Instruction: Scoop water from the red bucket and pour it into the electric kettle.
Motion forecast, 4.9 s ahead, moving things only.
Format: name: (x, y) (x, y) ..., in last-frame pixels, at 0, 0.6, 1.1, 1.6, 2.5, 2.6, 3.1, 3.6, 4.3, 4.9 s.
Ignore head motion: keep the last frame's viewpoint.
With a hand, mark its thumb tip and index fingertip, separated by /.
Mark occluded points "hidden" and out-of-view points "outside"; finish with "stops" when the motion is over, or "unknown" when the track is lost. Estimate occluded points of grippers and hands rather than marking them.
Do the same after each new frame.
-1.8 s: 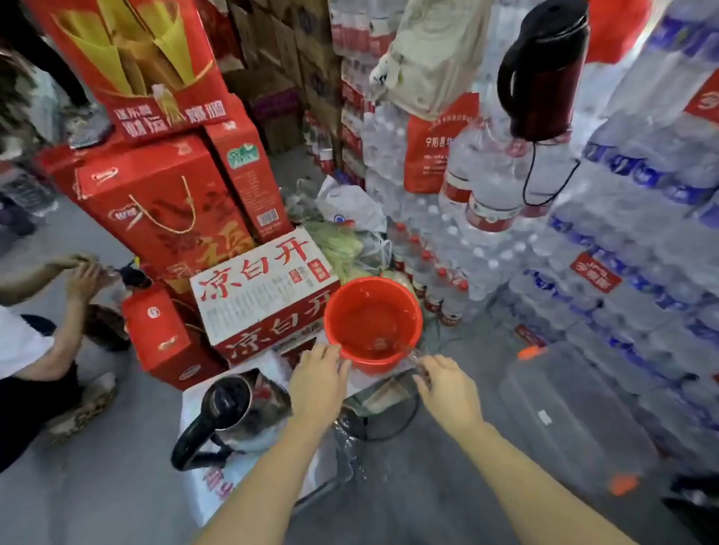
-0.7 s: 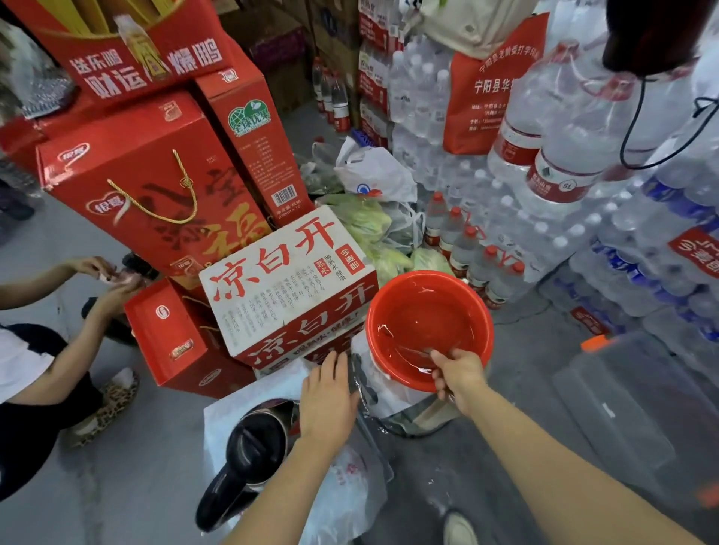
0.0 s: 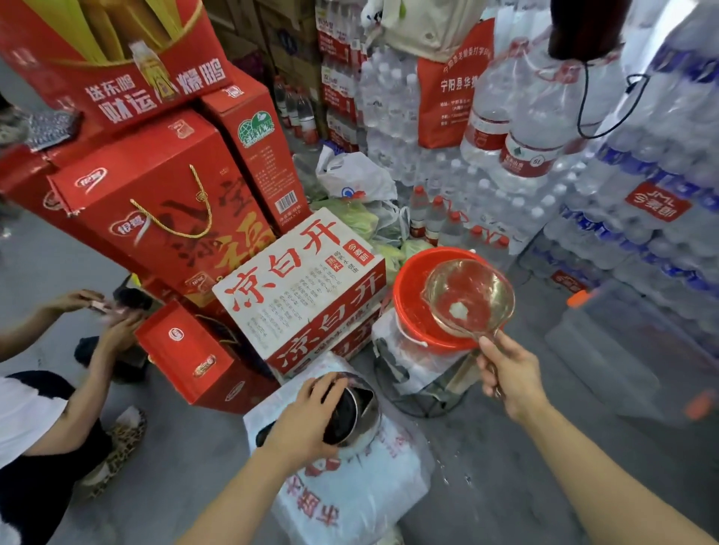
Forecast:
steel electric kettle with black lid and handle: (346, 411) (344, 403) (343, 400) (327, 417) (322, 417) (322, 418) (322, 419) (322, 418) (319, 421) (319, 425)
clear plastic water scoop: (467, 298) (469, 309) (425, 358) (377, 438) (360, 444) (361, 444) (360, 440) (359, 429) (354, 426) (330, 422)
left hand: (342, 447)/(345, 374) (341, 405)/(330, 368) (333, 387)/(328, 373) (275, 418)/(300, 379) (289, 456)/(290, 377) (289, 458)/(290, 377) (287, 463)/(294, 373) (284, 460)/(289, 366) (273, 419)/(274, 371) (273, 422)/(273, 372)
right hand: (482, 339)/(479, 328) (483, 351)/(484, 330) (445, 410)/(457, 383) (405, 504)/(422, 461) (377, 513)/(413, 473) (378, 512)/(415, 471) (379, 504)/(416, 463) (375, 493)/(412, 455) (370, 487)/(411, 453) (365, 481)/(394, 443)

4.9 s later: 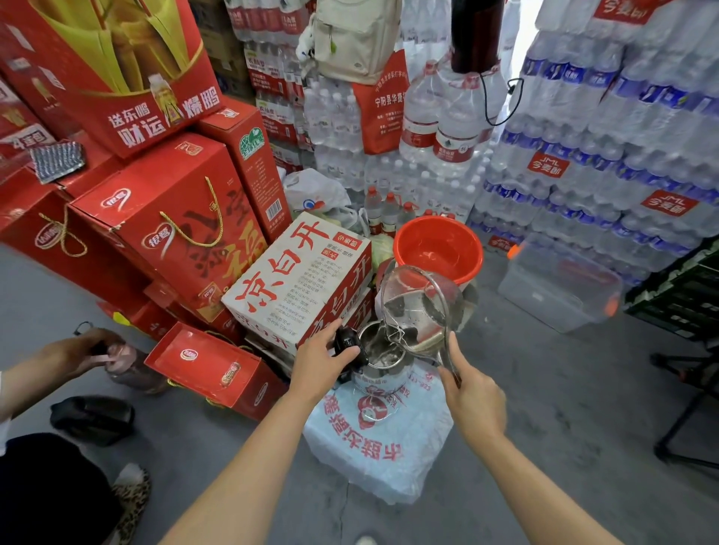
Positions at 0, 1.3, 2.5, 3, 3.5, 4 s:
steel electric kettle with black lid and handle: (381, 356) (392, 340) (394, 332) (384, 342) (373, 349) (371, 348)
clear plastic water scoop: (419, 309) (456, 240) (454, 233) (455, 254) (438, 322) (445, 324)
right hand: (442, 363)/(456, 325) (470, 264)/(473, 230) (471, 266)/(483, 252) (477, 305)/(496, 281) (452, 384)/(478, 349) (455, 386)/(483, 351)

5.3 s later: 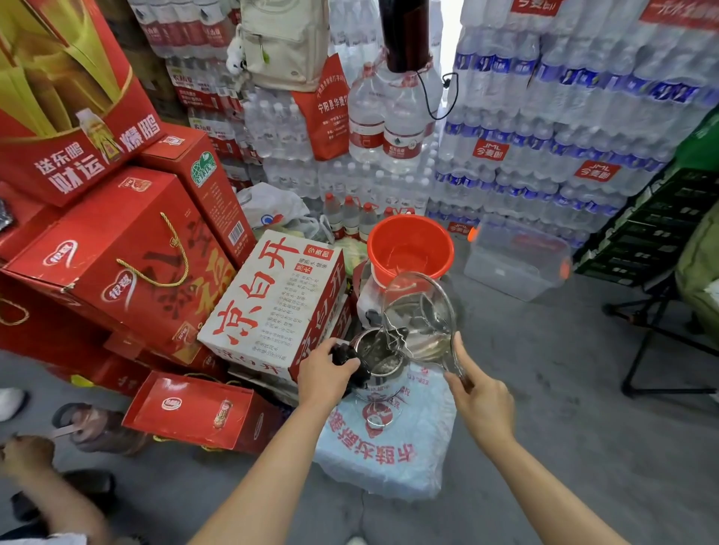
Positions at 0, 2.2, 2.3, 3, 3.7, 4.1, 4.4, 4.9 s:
steel electric kettle with black lid and handle: (379, 361) hidden (388, 335) (382, 355) stops
clear plastic water scoop: (419, 317) (413, 257) (415, 253) (430, 286) (431, 319) (429, 319) (419, 318) (412, 317)
right hand: (447, 370)/(454, 329) (442, 268)/(439, 259) (443, 268)/(446, 257) (461, 333)/(475, 304) (457, 374)/(468, 332) (459, 374)/(468, 332) (453, 367)/(462, 327) (449, 370)/(457, 327)

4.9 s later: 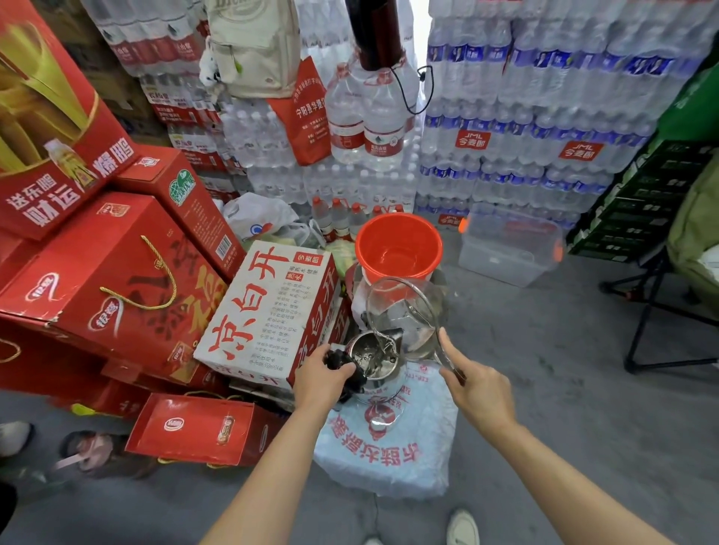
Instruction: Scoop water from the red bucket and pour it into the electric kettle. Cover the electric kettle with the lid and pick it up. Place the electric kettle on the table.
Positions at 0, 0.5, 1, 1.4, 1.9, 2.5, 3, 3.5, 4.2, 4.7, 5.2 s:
steel electric kettle with black lid and handle: (374, 362) (375, 358) (378, 348) (381, 340) (376, 354) (369, 358) (379, 353) (462, 319) outside outside outside
clear plastic water scoop: (403, 317) (415, 267) (394, 246) (396, 259) (396, 259) (396, 259) (396, 259) (396, 259) (396, 259) hidden hidden
left hand: (355, 361)/(329, 341) (345, 368)/(323, 345) (355, 367)/(328, 347) (377, 349)/(342, 327) (371, 375)/(347, 344) (334, 379)/(340, 386) (364, 374)/(354, 357) (442, 333)/(424, 296) outside outside outside
right hand: (443, 368)/(447, 324) (437, 313)/(455, 288) (410, 265)/(423, 252) (421, 274)/(426, 270) (377, 349)/(401, 325) (383, 356)/(396, 331) (398, 341)/(398, 321) (500, 307)/(498, 279) outside outside outside

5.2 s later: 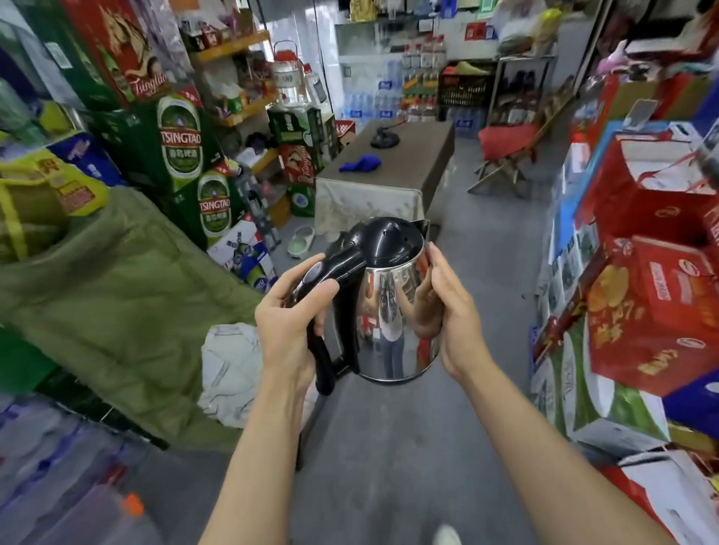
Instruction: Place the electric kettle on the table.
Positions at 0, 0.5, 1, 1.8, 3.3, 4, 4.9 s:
steel electric kettle with black lid and handle: (388, 301) (416, 189) (417, 129) (415, 89) (387, 102) stops
left hand: (337, 285)/(324, 259) (385, 164)/(376, 156) (399, 106)/(392, 104) (403, 76)/(397, 73) (365, 93)/(372, 102) (366, 96)/(370, 109) (379, 99)/(372, 114)
right hand: (428, 275)/(422, 249) (442, 174)/(438, 163) (437, 120)/(434, 114) (425, 84)/(422, 80) (387, 89)/(380, 96) (390, 88)/(383, 94) (387, 93)/(382, 93)

